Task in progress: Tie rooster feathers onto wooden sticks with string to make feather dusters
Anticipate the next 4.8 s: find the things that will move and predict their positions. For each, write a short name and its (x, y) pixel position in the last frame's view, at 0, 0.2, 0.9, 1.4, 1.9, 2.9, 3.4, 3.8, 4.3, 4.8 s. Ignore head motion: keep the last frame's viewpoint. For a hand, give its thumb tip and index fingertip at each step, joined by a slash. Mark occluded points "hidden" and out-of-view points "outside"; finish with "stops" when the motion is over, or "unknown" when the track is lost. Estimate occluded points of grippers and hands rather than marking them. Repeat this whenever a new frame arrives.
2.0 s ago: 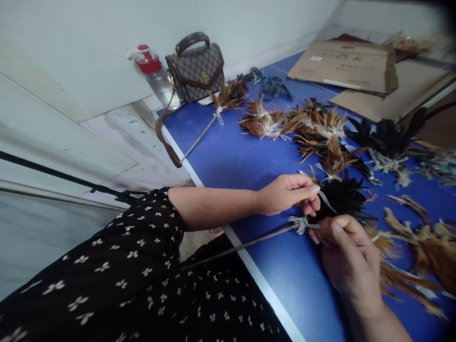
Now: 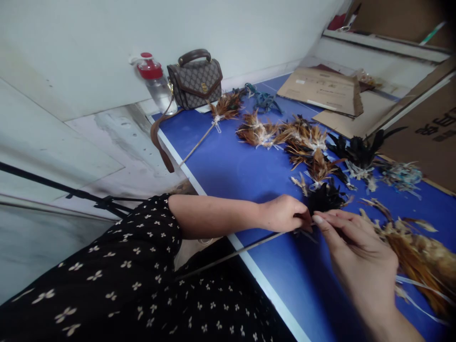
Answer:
white string: (312, 222) (311, 215) (327, 206) (327, 217) (307, 221) (309, 224) (308, 225) (308, 227) (311, 228) (316, 227)
left hand: (310, 229)/(306, 228) (309, 226)/(305, 225) (314, 216)/(305, 215) (302, 217)/(305, 213) (302, 220)/(302, 223) (303, 222)/(305, 226) (303, 221)/(301, 226) (297, 227)/(296, 228) (296, 230)/(298, 231) (300, 238)/(290, 229)
right hand: (320, 218)/(317, 216) (313, 219)/(311, 209) (305, 229)/(302, 219) (307, 223)/(307, 222) (308, 221)/(307, 223) (312, 223)/(309, 227) (311, 225)/(310, 228) (315, 231)/(315, 235) (320, 230)/(318, 232) (332, 230)/(329, 225)

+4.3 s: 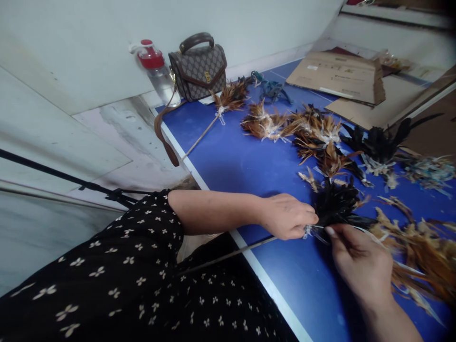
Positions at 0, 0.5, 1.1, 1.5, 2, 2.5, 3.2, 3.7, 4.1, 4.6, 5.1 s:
wooden stick with black feathers: (313, 221) (312, 224) (427, 177) (406, 170) (362, 185) (372, 189) (357, 193) stops
white string: (319, 227) (326, 226) outside (418, 189) (371, 188) (384, 194) (378, 201) (375, 206) (369, 205) (370, 208) (364, 206)
left hand: (303, 229)/(305, 230) (307, 236)/(296, 226) (447, 193)/(392, 193) (407, 174)/(399, 190) (361, 181)/(357, 196) (379, 195)/(368, 198) (378, 210)/(364, 186) (379, 212)/(369, 191) (368, 208)/(363, 187) (375, 200)/(366, 198) (365, 199)/(362, 190)
right hand: (329, 229)/(327, 231) (344, 230)/(340, 225) (364, 235)/(363, 223) (358, 229)/(350, 219) (354, 228)/(348, 218) (353, 225)/(344, 217) (335, 226)/(332, 218) (333, 223)/(327, 218) (333, 223)/(325, 219) (333, 222)/(325, 218) (333, 223)/(325, 222)

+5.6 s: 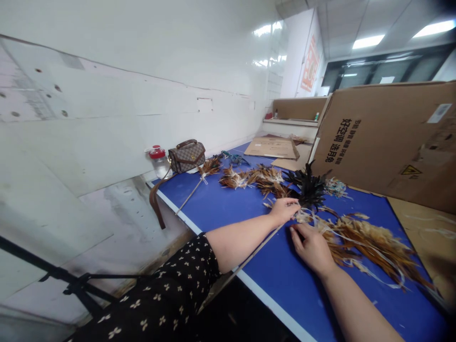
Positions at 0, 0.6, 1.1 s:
right hand: (291, 229)/(290, 233) (291, 229)/(290, 234) (296, 228)/(291, 222)

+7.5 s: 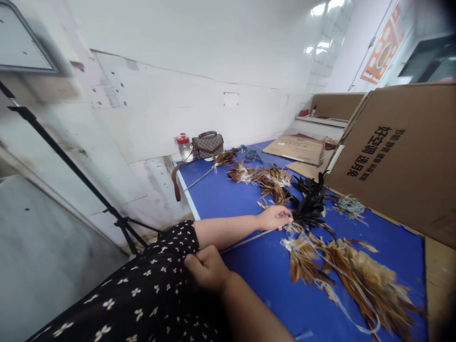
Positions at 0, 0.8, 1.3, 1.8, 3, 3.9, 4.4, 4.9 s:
wooden stick with black feathers: (293, 221) (294, 226) (292, 227) (295, 231) (296, 240) stops
white string: (294, 228) (293, 229) (291, 231) (293, 233) (296, 239) stops
left hand: (298, 223)/(291, 219) (299, 226)/(296, 224) (300, 227)/(297, 226) (300, 230)/(298, 228) (300, 230)/(298, 230) (299, 230)/(299, 230) (277, 206)/(281, 202) (278, 192)/(280, 192)
right hand: (184, 257)/(201, 278) (187, 246)/(196, 281) (188, 244)/(202, 273) (188, 243)/(202, 273) (190, 243)/(204, 270) (188, 249)/(201, 272) (186, 248)/(200, 274) (183, 247)/(193, 277)

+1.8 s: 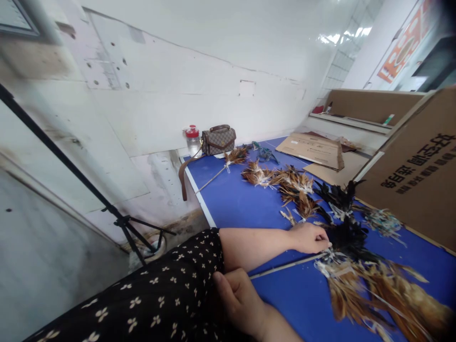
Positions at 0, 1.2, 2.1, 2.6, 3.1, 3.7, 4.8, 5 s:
wooden stick with black feathers: (328, 252) (331, 262) (331, 262) (331, 262) (331, 262) (333, 257) (328, 256) (326, 247)
brown feather bundle: (304, 204) (304, 204) (304, 204) (306, 205) (311, 203) (338, 222) (391, 268) (390, 269)
white string: (329, 256) (335, 264) (335, 264) (335, 264) (335, 264) hidden (343, 263) (341, 261)
left hand: (331, 248)/(327, 245) (331, 249)/(327, 247) (330, 248)/(327, 247) (300, 217)/(304, 212) (307, 203)/(309, 204) (327, 225)/(332, 223) (321, 265)/(316, 258) (325, 253)/(318, 254)
right hand: (216, 274)/(230, 308) (216, 273)/(232, 304) (213, 280)/(227, 306) (212, 279)/(227, 309) (209, 279)/(220, 315) (344, 247)/(328, 255) (369, 274)/(371, 281) (366, 272)/(367, 282)

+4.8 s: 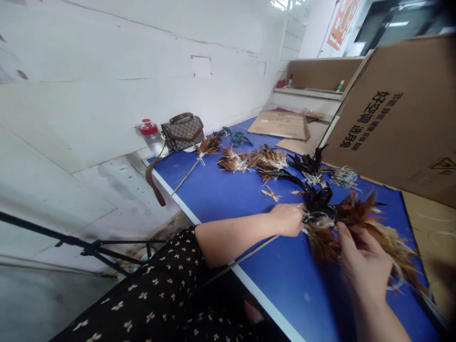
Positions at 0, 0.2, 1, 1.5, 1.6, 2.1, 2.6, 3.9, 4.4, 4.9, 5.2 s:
wooden stick with black feathers: (308, 217) (305, 210) (323, 224) (325, 219) (327, 217) (326, 224) (326, 222) (321, 218) (322, 217) (302, 193) (303, 197)
brown feather bundle: (353, 213) (353, 214) (340, 210) (329, 201) (327, 201) (317, 209) (318, 213) (315, 210) (319, 208) (308, 192) (310, 197)
white string: (319, 219) (317, 218) (329, 217) (338, 216) (339, 214) (338, 220) (339, 219) (330, 214) (331, 215) (309, 191) (311, 194)
left hand: (303, 226)/(298, 222) (304, 216)/(299, 218) (336, 228)/(316, 227) (330, 216)/(317, 223) (330, 218)/(320, 225) (318, 222)/(315, 233) (326, 227)/(316, 228) (322, 225)/(312, 226) (324, 226)/(313, 223) (303, 200)/(299, 200) (306, 204)/(299, 204)
right hand: (339, 223)/(341, 227) (336, 222)/(338, 228) (326, 223)/(325, 231) (333, 224)/(324, 229) (333, 223)/(323, 224) (329, 222)/(326, 225) (329, 224)/(325, 224) (333, 232)/(324, 229) (332, 230)/(329, 224) (313, 230)/(307, 219) (321, 231)/(312, 226)

